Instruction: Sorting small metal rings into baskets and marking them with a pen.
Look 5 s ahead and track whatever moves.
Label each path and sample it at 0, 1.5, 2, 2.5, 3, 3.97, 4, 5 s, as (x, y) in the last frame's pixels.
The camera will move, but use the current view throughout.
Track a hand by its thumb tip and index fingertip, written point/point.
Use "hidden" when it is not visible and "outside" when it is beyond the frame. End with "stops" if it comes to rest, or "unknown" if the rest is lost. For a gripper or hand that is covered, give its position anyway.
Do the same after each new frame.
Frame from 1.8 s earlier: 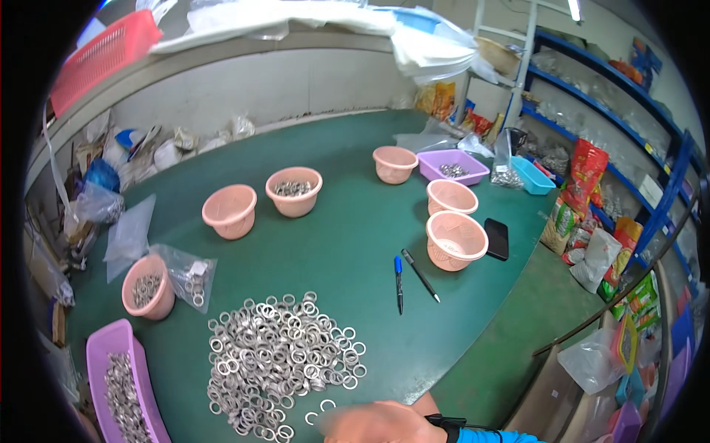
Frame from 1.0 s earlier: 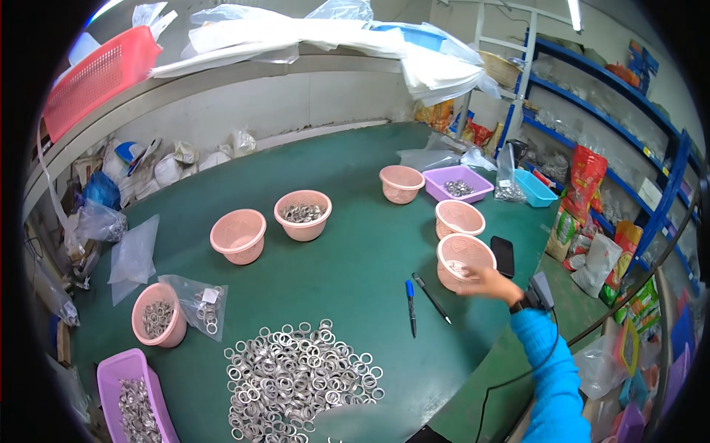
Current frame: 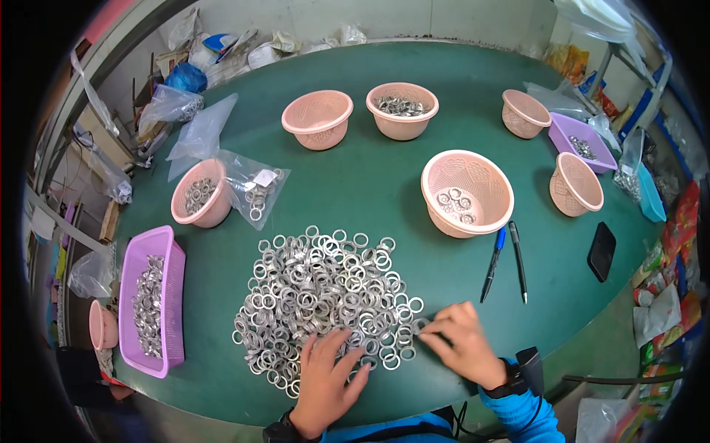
stack of metal rings: hidden (391, 391) (382, 424) (382, 431) stops
left hand: (365, 371)/(363, 352) (371, 410)/(372, 388) outside/(392, 409) outside/(398, 421) outside/(394, 423) (395, 432)/(396, 417) (395, 431)/(396, 416) outside/(402, 428)
right hand: (422, 348)/(424, 341) (389, 402)/(393, 390) (384, 428)/(381, 426) (385, 435)/(389, 430) outside/(376, 439) outside/(371, 434) outside/(371, 434) outside/(382, 438)

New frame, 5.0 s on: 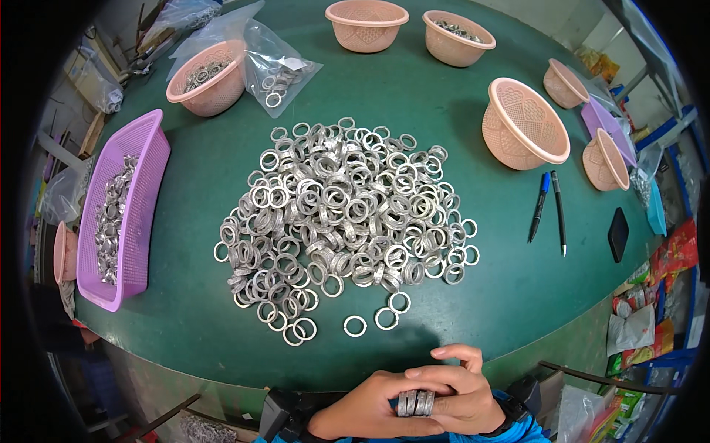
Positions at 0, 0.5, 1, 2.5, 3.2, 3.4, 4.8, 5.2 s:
left hand: (426, 435)/(442, 391) (439, 421)/(435, 391) (424, 405)/(426, 385) (432, 422)/(438, 389) (428, 405)/(434, 375) (434, 416)/(439, 377) (430, 403)/(441, 379) (430, 418)/(437, 376)

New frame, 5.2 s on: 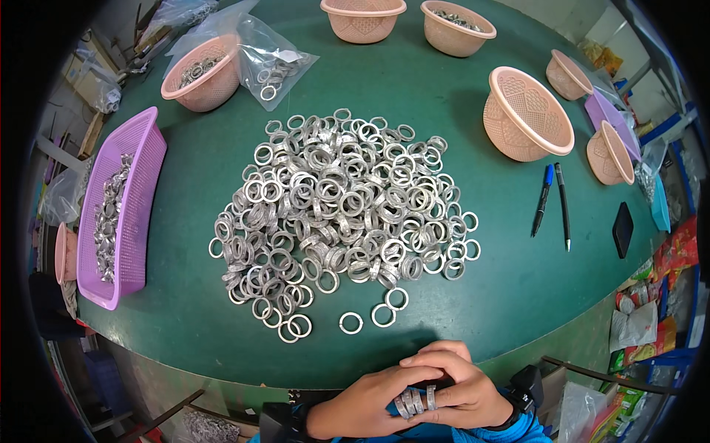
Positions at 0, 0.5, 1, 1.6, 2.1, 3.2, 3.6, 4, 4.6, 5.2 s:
stack of metal rings: (415, 401) (420, 406) (424, 412) (399, 405) (582, 215) hidden hidden hidden hidden hidden
left hand: (429, 418)/(436, 376) (442, 421)/(443, 387) (438, 426)/(445, 392) (436, 404)/(439, 374) (428, 391)/(430, 371) (503, 412)/(538, 346) (472, 413)/(492, 370) (408, 372)/(411, 361) (410, 374)/(410, 362) (405, 372)/(404, 361)
right hand: (412, 424)/(411, 406) (419, 412)/(419, 404) (416, 416)/(419, 406) (443, 394)/(431, 382) (594, 197)/(578, 191) (383, 352)/(378, 342) (445, 358)/(439, 347) (471, 280)/(479, 274) (461, 280)/(469, 269) (474, 259)/(483, 250)

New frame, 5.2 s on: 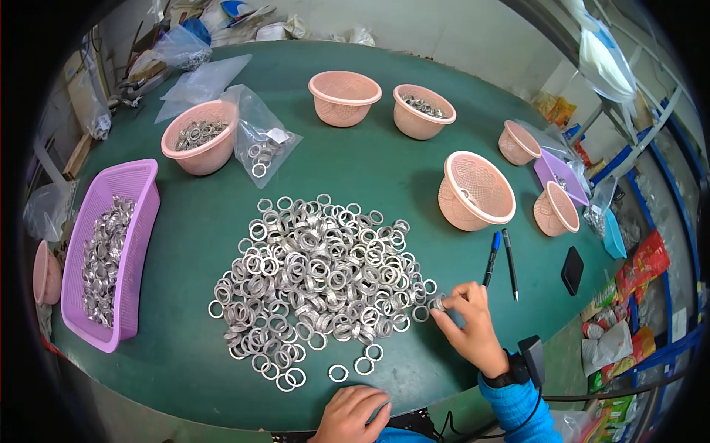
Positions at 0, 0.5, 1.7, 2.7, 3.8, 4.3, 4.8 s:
stack of metal rings: (437, 303) (440, 302) (390, 378) (408, 406) stops
left hand: (386, 408)/(385, 399) (388, 408)/(388, 401) (372, 397)/(366, 373) (392, 429)/(391, 392) (399, 421)/(394, 393) stops
right hand: (433, 316)/(440, 309) (437, 315)/(443, 306) (390, 399)/(388, 381) (401, 427)/(398, 407) (399, 425)/(393, 408) stops

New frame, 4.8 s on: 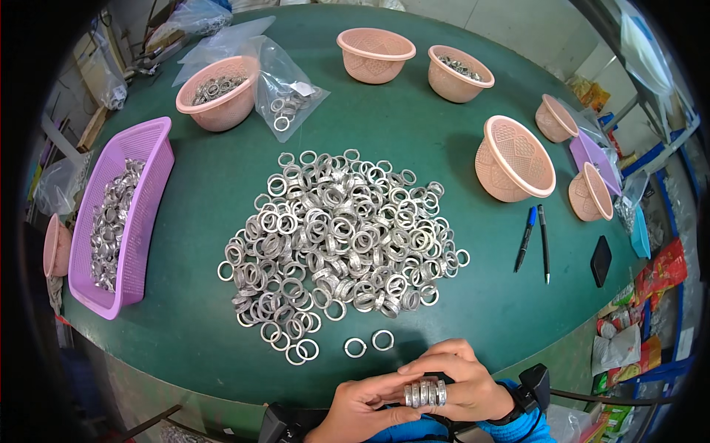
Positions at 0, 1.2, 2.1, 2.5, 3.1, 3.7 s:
stack of metal rings: (425, 394) (422, 407) (421, 410) (424, 411) (419, 405) (413, 413)
left hand: (411, 411)/(411, 374) (453, 419)/(445, 390) (424, 415)/(430, 387) (424, 412)/(431, 387) (420, 418)/(426, 385) (434, 429)/(436, 395)
right hand: (413, 407)/(414, 391) (418, 417)/(415, 405) (410, 431)/(403, 414) (412, 433)/(408, 413) (405, 431)/(399, 407) (412, 421)/(419, 412)

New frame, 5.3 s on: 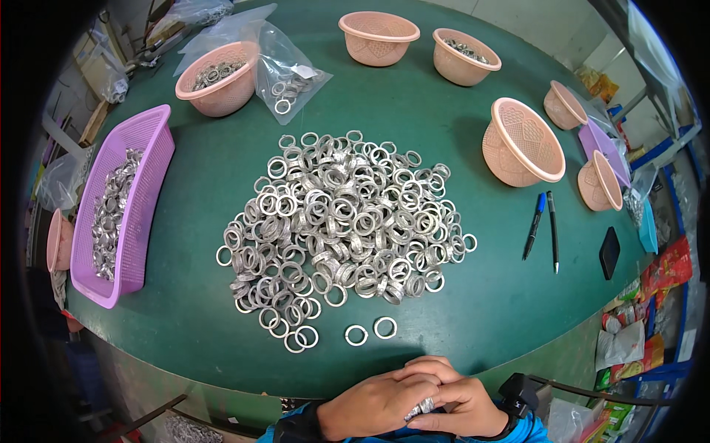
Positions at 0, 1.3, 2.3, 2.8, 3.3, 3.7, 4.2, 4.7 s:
left hand: (418, 417)/(429, 392) (442, 426)/(439, 396) (421, 409)/(429, 385) (433, 431)/(438, 391) (439, 431)/(442, 396) (445, 432)/(445, 397) (442, 428)/(438, 394) (431, 433)/(436, 400)

